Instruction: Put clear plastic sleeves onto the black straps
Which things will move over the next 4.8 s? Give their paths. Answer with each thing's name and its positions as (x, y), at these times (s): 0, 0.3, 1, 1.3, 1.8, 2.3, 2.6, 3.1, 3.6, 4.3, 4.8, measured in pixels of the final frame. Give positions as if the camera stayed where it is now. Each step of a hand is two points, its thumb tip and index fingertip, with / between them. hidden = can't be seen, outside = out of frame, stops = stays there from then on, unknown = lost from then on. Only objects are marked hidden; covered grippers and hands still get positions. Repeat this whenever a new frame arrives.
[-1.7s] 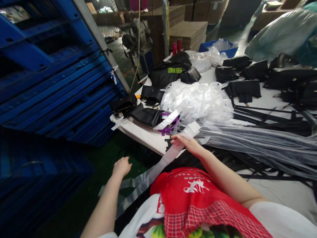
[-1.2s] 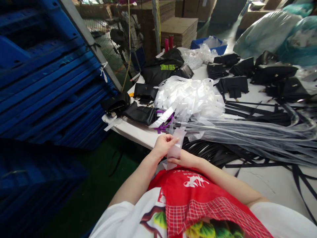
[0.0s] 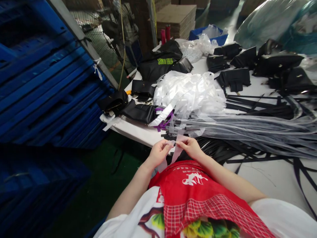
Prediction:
clear plastic sleeve: (174, 153) (176, 153) (180, 147) (177, 150) (173, 160) (170, 154) (172, 156) (176, 154) (176, 156) (181, 156) (179, 158)
left hand: (173, 144)/(173, 148) (180, 152)/(180, 152) (182, 150)/(182, 151) (180, 147)/(182, 150) (177, 143)/(179, 141) (175, 139)/(173, 128) (180, 140)/(174, 127) (175, 144)/(176, 137) (176, 147)/(179, 141) (180, 149)/(183, 147) (182, 150)/(183, 144)
right hand: (176, 143)/(177, 146) (176, 147)/(179, 150) (187, 142)/(186, 142) (180, 150)/(182, 149) (177, 159)/(180, 159) (177, 157)/(179, 157) (177, 158)/(179, 159) (178, 150)/(181, 152) (182, 151)/(183, 152) (189, 152)/(190, 153) (186, 160)/(188, 161)

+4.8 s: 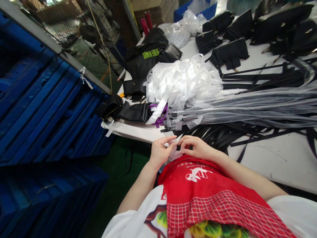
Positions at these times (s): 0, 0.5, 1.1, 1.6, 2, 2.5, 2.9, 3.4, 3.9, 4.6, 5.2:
clear plastic sleeve: (174, 151) (177, 146) (181, 148) (177, 148) (174, 148) (177, 151) (180, 154) (185, 152) (181, 151) (167, 149) (170, 155)
black strap: hidden hidden hidden hidden (216, 147) (213, 136) (214, 117) (191, 129) (186, 130) (193, 126) (198, 127)
left hand: (175, 143)/(176, 137) (171, 141)/(177, 142) (182, 148)/(183, 149) (180, 147)/(177, 152) (177, 147)/(174, 153) (179, 146)/(178, 151) (180, 155)/(184, 158) (184, 154)/(179, 160) (180, 155)/(173, 161) (168, 152)/(169, 156) (166, 155)/(171, 158)
right hand: (181, 152)/(183, 153) (184, 142)/(186, 143) (191, 149)/(192, 148) (215, 143)/(216, 148) (216, 141)/(219, 148) (220, 126)/(219, 130) (200, 116)/(187, 121) (192, 122)/(190, 126) (183, 129)/(181, 130) (191, 125)/(186, 123) (192, 128)/(187, 127)

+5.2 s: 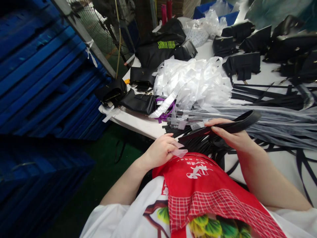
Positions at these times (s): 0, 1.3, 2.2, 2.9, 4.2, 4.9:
clear plastic sleeve: (179, 151) (175, 153) (187, 139) (178, 156) (178, 148) (175, 154)
black strap: (218, 128) (220, 137) (191, 126) (201, 124) (211, 126) (217, 115)
left hand: (174, 151)/(179, 155) (185, 151)/(180, 154) (186, 139)/(187, 143) (192, 137)/(189, 147) (183, 143)/(180, 153) (196, 132)/(191, 145)
right hand: (213, 128)/(206, 126) (257, 123)/(222, 126) (193, 128)/(188, 141) (193, 122)/(191, 135) (257, 79)/(253, 79) (245, 61)/(237, 67)

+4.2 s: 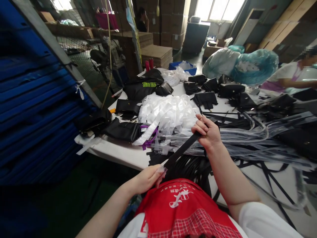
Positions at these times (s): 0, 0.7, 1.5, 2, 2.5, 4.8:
clear plastic sleeve: (158, 175) (160, 173) (163, 162) (167, 142) (164, 146) (181, 126)
black strap: (182, 149) (185, 137) (184, 109) (192, 78) (181, 102) (181, 127)
left hand: (163, 169)/(161, 181) (170, 156)/(169, 169) (175, 135)/(175, 148) (173, 114)/(176, 129) (175, 115)/(176, 131) unknown
right hand: (203, 115)/(201, 115) (189, 108)/(186, 111) (170, 111)/(164, 121) (179, 61)/(168, 78) (179, 69)/(164, 84) (302, 109)/(301, 107)

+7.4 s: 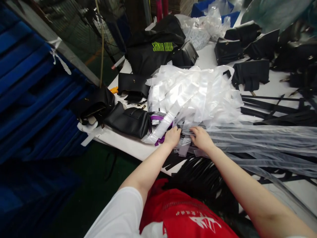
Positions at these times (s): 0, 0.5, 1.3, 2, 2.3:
left hand: (180, 133)/(180, 132) (174, 134)/(175, 134) (198, 174)/(197, 172) (180, 124)/(174, 123) (175, 122)/(174, 126)
right hand: (191, 135)/(189, 131) (198, 133)/(197, 134) (229, 189)/(225, 189) (223, 202)/(219, 201) (226, 201)/(221, 201)

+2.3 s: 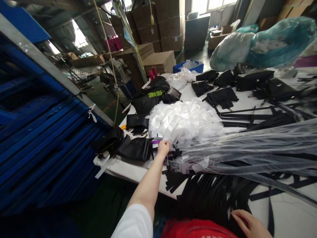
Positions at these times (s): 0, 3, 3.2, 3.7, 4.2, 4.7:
clear plastic sleeve: (166, 137) hidden hidden (157, 196) (167, 193) (165, 209)
right hand: (233, 217)/(230, 218) (178, 113)/(181, 113) (174, 133)/(175, 132) (174, 186)/(173, 181) (165, 199)/(167, 194) (172, 186)/(175, 188)

